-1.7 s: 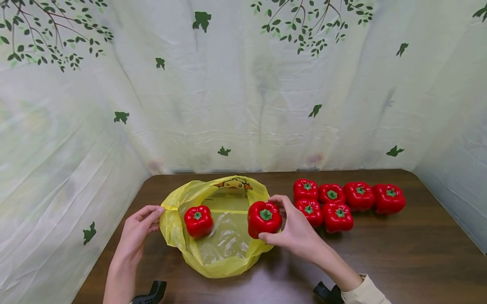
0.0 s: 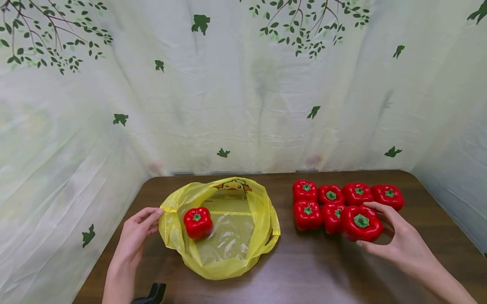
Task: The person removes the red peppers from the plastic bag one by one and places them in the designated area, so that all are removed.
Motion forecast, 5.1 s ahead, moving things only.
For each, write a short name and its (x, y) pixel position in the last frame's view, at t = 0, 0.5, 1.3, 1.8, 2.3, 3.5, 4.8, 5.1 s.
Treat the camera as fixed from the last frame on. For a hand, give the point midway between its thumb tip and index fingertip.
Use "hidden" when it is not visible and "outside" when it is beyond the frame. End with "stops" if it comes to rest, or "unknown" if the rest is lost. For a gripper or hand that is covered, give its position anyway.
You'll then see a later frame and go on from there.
red bell pepper: (361, 224) (375, 225) (367, 221) stops
right hand: (352, 222) (366, 222) (359, 221) (366, 217) (343, 209) (244, 220) (192, 216) (191, 220)

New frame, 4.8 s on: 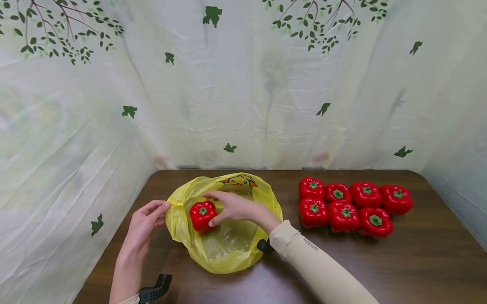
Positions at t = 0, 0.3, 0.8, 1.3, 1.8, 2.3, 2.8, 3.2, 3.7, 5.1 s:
red bell pepper: (203, 216) (202, 217) (210, 217) (218, 217) (226, 213) (241, 212) (262, 216) (280, 223) (313, 223) (417, 227)
right hand: (199, 210) (197, 214) (203, 215) (214, 215) (222, 210) (238, 210) (259, 215) (277, 220) (312, 221) (415, 222)

